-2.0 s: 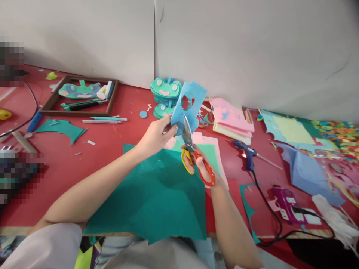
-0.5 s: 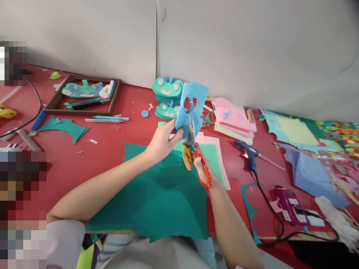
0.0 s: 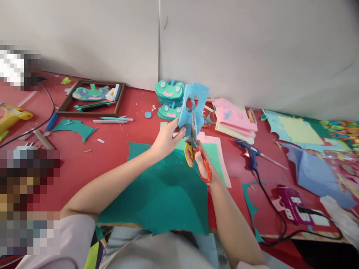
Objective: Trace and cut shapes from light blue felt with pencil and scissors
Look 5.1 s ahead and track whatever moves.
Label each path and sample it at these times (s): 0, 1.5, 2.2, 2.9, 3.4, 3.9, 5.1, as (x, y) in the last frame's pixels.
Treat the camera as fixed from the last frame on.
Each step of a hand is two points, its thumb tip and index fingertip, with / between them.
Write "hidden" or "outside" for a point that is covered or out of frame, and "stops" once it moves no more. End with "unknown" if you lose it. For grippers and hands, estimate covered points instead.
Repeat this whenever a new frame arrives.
orange and yellow scissors: (195, 148) (200, 222) (203, 233) (197, 227) (195, 227) (190, 225) (194, 230)
light blue felt with holes: (194, 108) (196, 153) (201, 167) (195, 164) (194, 167) (196, 169) (203, 172)
left hand: (185, 128)/(185, 130) (185, 182)/(186, 177) (188, 193)/(186, 192) (182, 192)/(185, 186) (182, 193)/(187, 188) (181, 192)/(182, 195) (182, 192)/(176, 198)
right hand: (196, 151)/(186, 142) (205, 235)/(185, 203) (207, 253)/(189, 210) (197, 242)/(184, 212) (194, 241)/(182, 211) (189, 236)/(179, 206) (196, 250)/(178, 211)

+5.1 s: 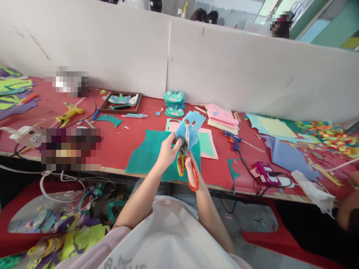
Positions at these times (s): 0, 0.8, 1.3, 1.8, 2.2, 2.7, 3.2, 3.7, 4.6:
light blue felt with holes: (191, 127) (191, 128) (195, 130) (195, 129) (196, 132) (197, 132) (197, 134) (197, 136) (199, 136)

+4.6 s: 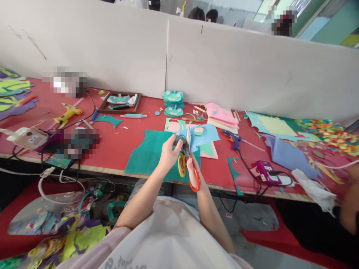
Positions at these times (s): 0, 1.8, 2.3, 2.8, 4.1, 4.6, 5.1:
light blue felt with holes: (199, 136) (198, 139) (198, 140) (198, 142) (199, 146) stops
right hand: (188, 158)/(180, 150) (186, 160)/(181, 152) (186, 160)/(182, 156) (187, 159)/(181, 153) (189, 160)/(188, 168) (189, 160)/(182, 157) unknown

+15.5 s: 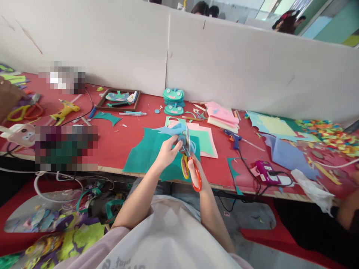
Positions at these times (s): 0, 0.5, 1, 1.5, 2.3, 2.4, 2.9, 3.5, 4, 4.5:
orange and yellow scissors: (190, 156) (191, 156) (191, 156) (191, 157) (192, 155) (193, 155) (201, 157) (207, 144) (210, 152) (210, 152)
light blue felt with holes: (178, 131) (179, 132) (179, 132) (181, 130) (182, 126) (184, 126) (182, 134) stops
right hand: (188, 159)/(181, 153) (191, 159)/(182, 158) (190, 159)/(183, 159) (190, 158)/(182, 157) (189, 151)/(188, 159) (190, 151)/(188, 158) (199, 148)/(193, 152) (204, 148)/(209, 141) (215, 148)/(216, 144) (192, 147)/(192, 132)

